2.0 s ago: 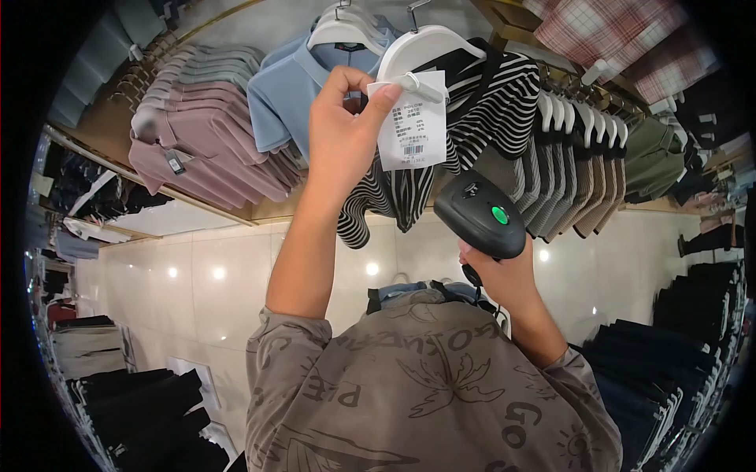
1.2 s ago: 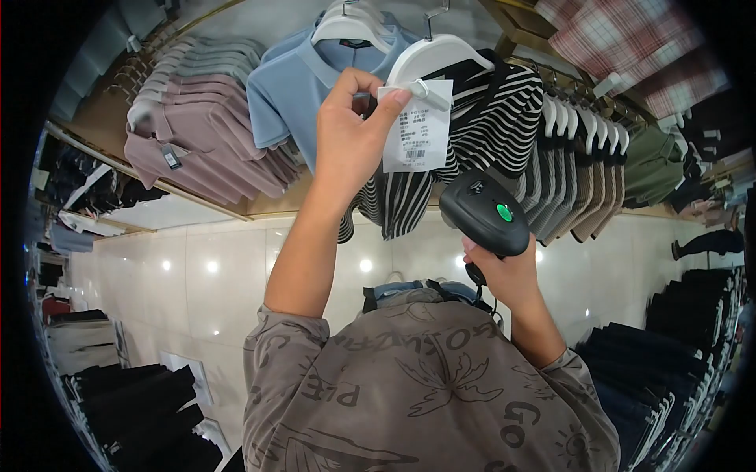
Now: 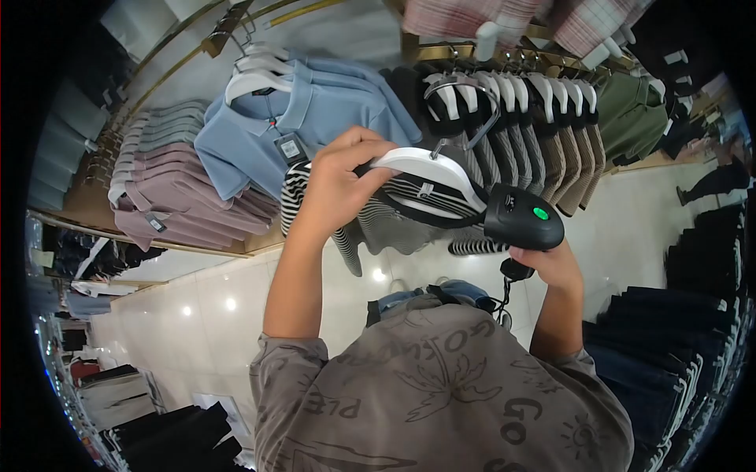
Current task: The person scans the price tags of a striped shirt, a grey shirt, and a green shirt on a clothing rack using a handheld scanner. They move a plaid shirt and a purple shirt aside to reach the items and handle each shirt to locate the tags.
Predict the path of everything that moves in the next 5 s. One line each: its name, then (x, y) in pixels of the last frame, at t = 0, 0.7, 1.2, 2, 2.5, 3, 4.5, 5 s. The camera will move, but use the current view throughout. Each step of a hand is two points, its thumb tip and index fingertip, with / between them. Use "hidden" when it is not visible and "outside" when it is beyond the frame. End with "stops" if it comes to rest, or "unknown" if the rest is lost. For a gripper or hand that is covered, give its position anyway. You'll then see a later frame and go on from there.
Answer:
black handheld barcode scanner: (523, 221) (539, 229) (570, 227) (541, 196) (539, 186) (539, 169) (549, 136) (534, 140)
black and white striped shirt on hanger: (402, 212) (455, 185) (442, 183) (431, 181) (435, 177) (438, 162) stops
left hand: (388, 171)/(395, 153) (465, 129)/(472, 115) (447, 107)/(444, 104) (413, 90)/(411, 90) (419, 106)/(415, 94) (472, 185)/(466, 159) (511, 210)/(503, 202) (526, 191)/(519, 184)
right hand: (508, 253)/(507, 222) (541, 259)/(529, 237) (565, 255)/(559, 229) (530, 216)/(531, 200) (522, 201)/(527, 189) (529, 187)/(531, 178) (543, 150)/(548, 141) (536, 159)/(539, 139)

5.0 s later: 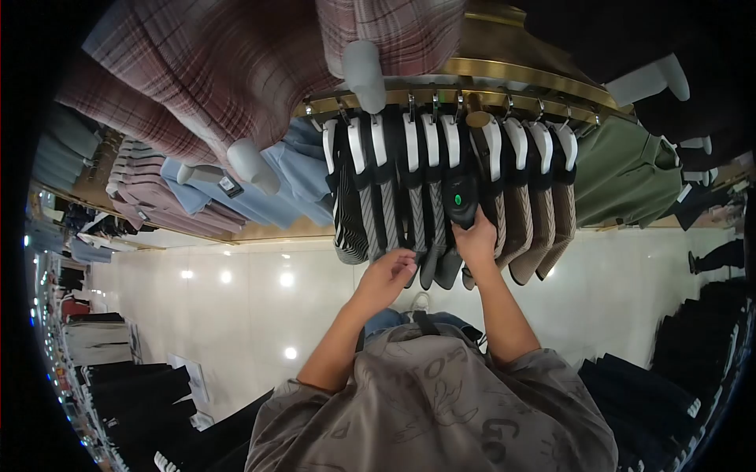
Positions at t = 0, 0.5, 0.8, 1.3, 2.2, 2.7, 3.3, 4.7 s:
black handheld barcode scanner: (461, 201) (470, 207) (493, 214) (543, 270) (569, 392) (544, 425) (571, 438) (517, 458)
grey pinstriped polo with black collar on hanger: (451, 236) (462, 242) (469, 248) (492, 285) (374, 388) (366, 392) (364, 430) (313, 468)
left hand: (412, 267)/(412, 256) (455, 236)/(450, 215) (443, 222)/(429, 203) (420, 198)/(415, 188) (343, 326)/(361, 295) (346, 386)/(350, 360) (319, 366)/(327, 355) (286, 386)/(312, 384)
right hand: (456, 225)/(469, 201) (462, 229)/(475, 208) (476, 233)/(485, 218) (521, 294)/(531, 275) (515, 419)/(552, 353) (487, 441)/(528, 385) (513, 452)/(564, 392) (463, 465)/(502, 414)

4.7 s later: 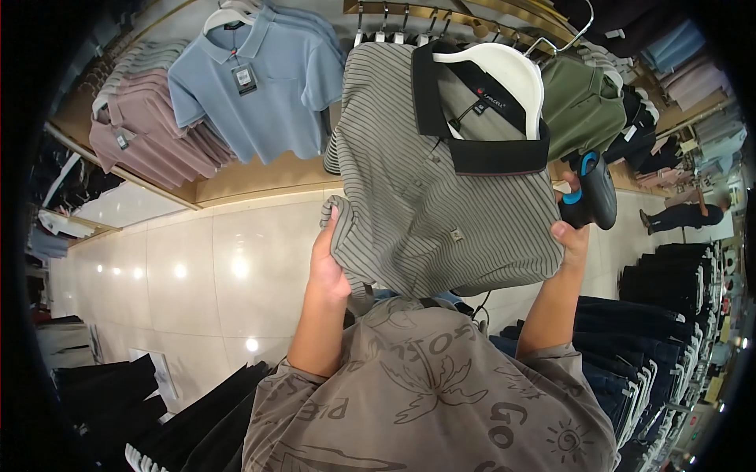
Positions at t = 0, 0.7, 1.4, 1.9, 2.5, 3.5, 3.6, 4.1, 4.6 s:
black handheld barcode scanner: (593, 194) (609, 217) (579, 192) (576, 201) (589, 181) (577, 201) (580, 202) (596, 203) (611, 208)
grey pinstriped polo with black collar on hanger: (443, 183) (440, 197) (411, 184) (399, 202) (415, 175) (426, 192) (431, 194) (481, 198) (518, 214)
left hand: (327, 211)/(361, 203) (351, 218)/(334, 203) (455, 240)/(459, 237) (430, 224)/(437, 211) (433, 221)/(419, 209) (433, 240)/(426, 230) (434, 240)/(429, 230) (457, 236)/(457, 226) (514, 280)/(516, 257)
right hand: (554, 227)/(559, 174) (557, 264)/(570, 191) (526, 252)/(526, 179) (522, 278)/(514, 197) (535, 239)/(542, 166) (524, 250)/(535, 186) (533, 246)/(547, 185) (562, 237)/(569, 189) (582, 243)/(585, 192)

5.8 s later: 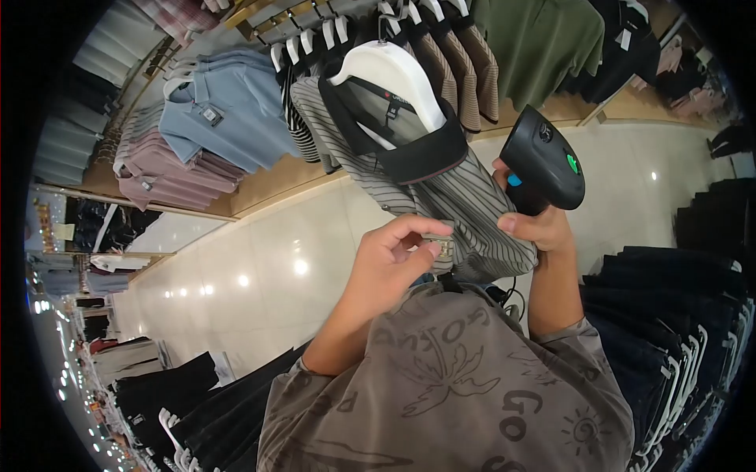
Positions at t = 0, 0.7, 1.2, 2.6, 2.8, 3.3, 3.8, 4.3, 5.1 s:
black handheld barcode scanner: (543, 163) (493, 194) (491, 203) (507, 202) (505, 202) (520, 196) (556, 191) (500, 230) (510, 203)
grey pinstriped polo with black collar on hanger: (419, 183) (396, 206) (392, 214) (410, 209) (409, 208) (417, 207) (431, 205) (412, 210) (426, 216)
left hand: (436, 251)/(445, 233) (434, 265)/(437, 239) (428, 271)/(434, 246) (448, 268)/(452, 244) (450, 266)/(453, 244) (385, 236)/(401, 215) (394, 234)/(397, 238) (373, 184)/(370, 178) (345, 181)/(356, 156)
right hand: (502, 229)/(500, 159) (461, 261)/(454, 206) (456, 270)/(449, 214) (471, 270)/(463, 212) (471, 271)/(464, 214) (480, 259)/(481, 195) (510, 259)/(516, 189) (482, 286)/(472, 218) (482, 261)/(477, 209)

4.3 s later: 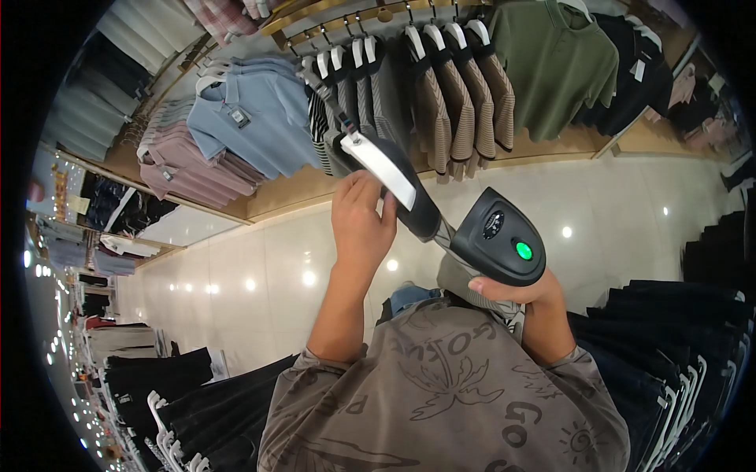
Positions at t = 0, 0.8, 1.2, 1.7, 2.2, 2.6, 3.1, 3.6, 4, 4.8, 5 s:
black handheld barcode scanner: (499, 241) (511, 219) (511, 210) (504, 204) (472, 171) (445, 153) (412, 178) (403, 173) (481, 110) (353, 204) (341, 209)
grey pinstriped polo with black collar on hanger: (419, 218) (432, 224) (435, 219) (429, 211) (385, 186) (351, 195) (320, 218) (313, 238) (313, 220) (309, 141) (308, 141)
left hand: (387, 194)/(384, 187) (361, 185)/(374, 165) (335, 175)/(342, 147) (296, 171)/(323, 140) (319, 162)/(324, 147) (304, 176)/(280, 151) (276, 195)/(259, 166) (264, 233)/(258, 227) (253, 218)/(254, 211) (263, 148)/(271, 145) (262, 154)/(268, 147)
right hand: (479, 292)/(473, 229) (482, 272)/(479, 223) (483, 262)/(481, 211) (476, 258)/(474, 207) (438, 223)/(446, 173) (419, 219)/(420, 165) (390, 241)/(392, 193) (395, 230)/(390, 186) (452, 131)/(466, 114) (342, 237)/(345, 223) (335, 244)/(334, 227)

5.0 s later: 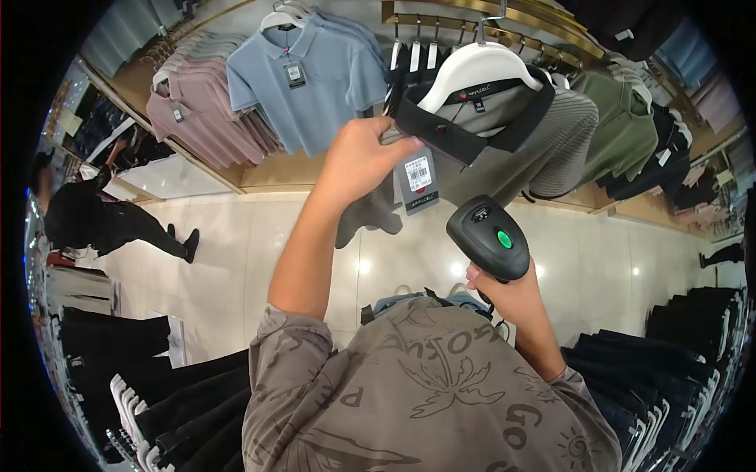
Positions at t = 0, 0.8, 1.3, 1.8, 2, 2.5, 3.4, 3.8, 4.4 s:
black handheld barcode scanner: (489, 240) (551, 232) (568, 242) (599, 263) (612, 257) (605, 224) (551, 142) (557, 137) (539, 153)
grey pinstriped polo with black collar on hanger: (478, 156) (462, 214) (496, 246) (553, 239) (571, 226) (575, 187) (517, 109) (498, 104) (495, 90)
left hand: (416, 143)/(407, 133) (417, 209)/(406, 196) (440, 254)/(440, 243) (519, 221)/(524, 214) (539, 209)/(548, 199) (533, 193)/(535, 163) (532, 137)/(531, 128) (511, 119)/(503, 109) (503, 87)/(496, 82)
right hand: (474, 273)/(474, 255) (532, 258)/(533, 248) (562, 266)/(565, 248) (599, 287)/(587, 255) (614, 279)/(600, 252) (605, 245)/(599, 224) (542, 154)/(541, 143) (541, 145)/(540, 130) (539, 166)/(539, 158)

